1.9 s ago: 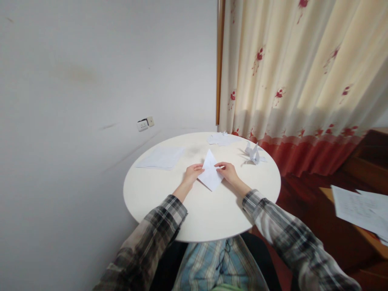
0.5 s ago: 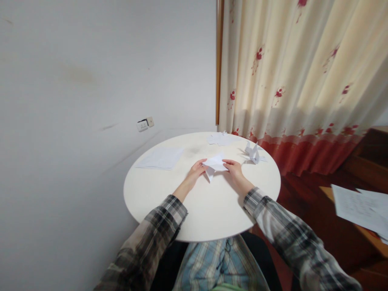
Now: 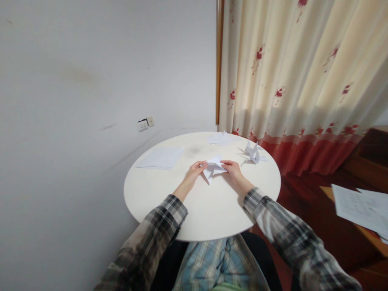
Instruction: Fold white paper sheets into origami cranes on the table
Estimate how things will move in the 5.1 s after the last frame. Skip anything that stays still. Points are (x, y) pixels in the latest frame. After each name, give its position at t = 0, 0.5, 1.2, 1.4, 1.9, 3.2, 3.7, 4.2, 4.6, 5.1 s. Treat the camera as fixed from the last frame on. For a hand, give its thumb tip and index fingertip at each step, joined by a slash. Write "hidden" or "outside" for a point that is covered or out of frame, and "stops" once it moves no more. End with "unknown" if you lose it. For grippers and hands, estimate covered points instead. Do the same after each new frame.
left hand: (208, 166)/(208, 164) (206, 165)/(204, 167) (202, 167)/(199, 166) (202, 166)/(199, 166) (211, 171)/(211, 173) (213, 177)/(215, 174) (208, 172)/(209, 167) (205, 172)/(208, 166) (205, 174)/(210, 169) (208, 176)/(210, 169)

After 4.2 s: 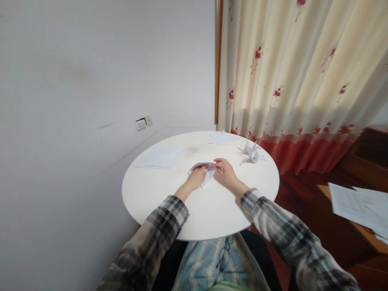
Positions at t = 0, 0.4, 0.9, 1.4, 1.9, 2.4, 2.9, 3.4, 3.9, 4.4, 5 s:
left hand: (204, 171)/(207, 166) (204, 174)/(210, 168) (208, 176)/(209, 169) (210, 176)/(212, 170) (212, 175)/(213, 170) (209, 177)/(212, 170) (209, 175)/(211, 172) (213, 175)/(213, 173) (212, 174)/(210, 176) (211, 177)/(211, 176) (212, 174)/(212, 176)
right hand: (219, 169)/(211, 168) (218, 168)/(211, 167) (218, 172)/(212, 173) (216, 169)/(212, 169) (215, 169)/(212, 169) (216, 170)/(213, 170) (211, 175)/(212, 161) (211, 178)/(209, 165) stops

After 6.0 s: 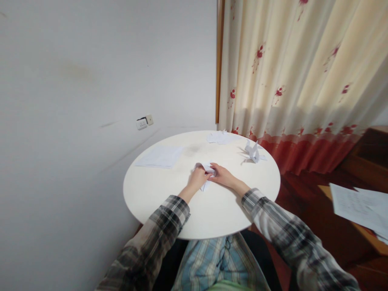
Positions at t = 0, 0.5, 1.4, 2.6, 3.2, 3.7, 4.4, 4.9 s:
partly folded white origami paper: (207, 171) (208, 171) (210, 171) (210, 168) (211, 172) (210, 173) (209, 179) (209, 179)
left hand: (211, 174)/(210, 172) (210, 174)/(210, 172) (211, 174)/(211, 174) (211, 174)/(209, 172) (210, 170)/(209, 169) (212, 168)/(207, 159) (211, 172)/(213, 170) (212, 172)/(212, 171)
right hand: (209, 179)/(209, 165) (211, 175)/(210, 167) (214, 173)/(213, 172) (216, 173)/(214, 174) (214, 172)/(214, 174) (213, 172)/(213, 173) stops

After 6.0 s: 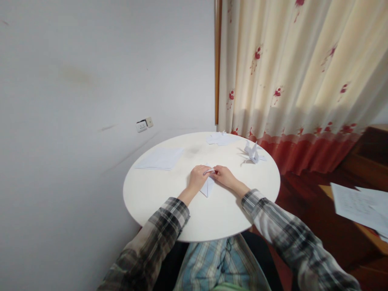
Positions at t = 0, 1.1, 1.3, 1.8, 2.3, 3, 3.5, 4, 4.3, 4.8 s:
partly folded white origami paper: (208, 181) (208, 177) (209, 176) (209, 173) (209, 173) (211, 171) (213, 168) stops
left hand: (210, 171)/(212, 171) (207, 167)/(206, 165) (206, 169)/(204, 165) (204, 173)/(202, 169) (203, 173)/(202, 170) (206, 174)/(201, 171) (206, 176)/(206, 170) stops
right hand: (211, 174)/(211, 175) (213, 174)/(215, 176) (214, 174)/(216, 175) (214, 174)/(216, 173) (213, 176)/(215, 175) (217, 173)/(219, 172) (219, 172)/(220, 170) stops

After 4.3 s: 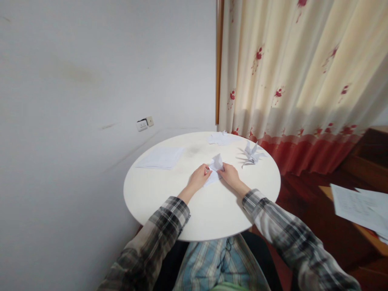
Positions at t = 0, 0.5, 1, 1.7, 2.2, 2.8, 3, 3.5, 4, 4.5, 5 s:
left hand: (210, 172)/(209, 171) (209, 175)/(209, 170) (209, 172)/(209, 169) (212, 177)/(211, 171) (208, 179)/(212, 172) (209, 181)/(216, 173) (210, 179)/(217, 172) (213, 178)/(218, 174) (213, 179)/(218, 173) (216, 182)/(219, 176) (217, 189)/(221, 177)
right hand: (220, 171)/(221, 169) (220, 172)/(221, 168) (218, 173)/(221, 168) (217, 173)/(220, 167) (226, 171)/(225, 167) (223, 172)/(224, 166) (224, 172)/(224, 166) (227, 169)/(226, 159) (221, 170)/(221, 168) (220, 172)/(220, 172) (220, 172)/(220, 172)

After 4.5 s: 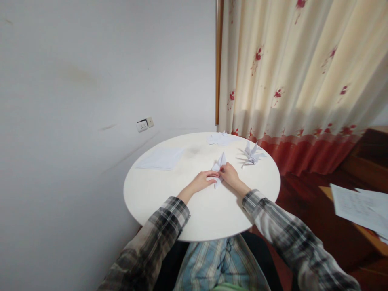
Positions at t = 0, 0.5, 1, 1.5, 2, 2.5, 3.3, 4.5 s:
partly folded white origami paper: (218, 168) (218, 169) (214, 171) stops
left hand: (216, 182)/(219, 176) (216, 189)/(220, 177) (209, 176)/(207, 168) (211, 177)/(209, 172) (210, 177)/(208, 176) (210, 176)/(207, 177) stops
right hand: (220, 172)/(220, 172) (220, 172)/(220, 172) (215, 175)/(215, 175) (213, 176)/(214, 175) (215, 175)/(215, 175) (213, 176)/(215, 175) (215, 175)/(215, 175) (220, 173)/(219, 170)

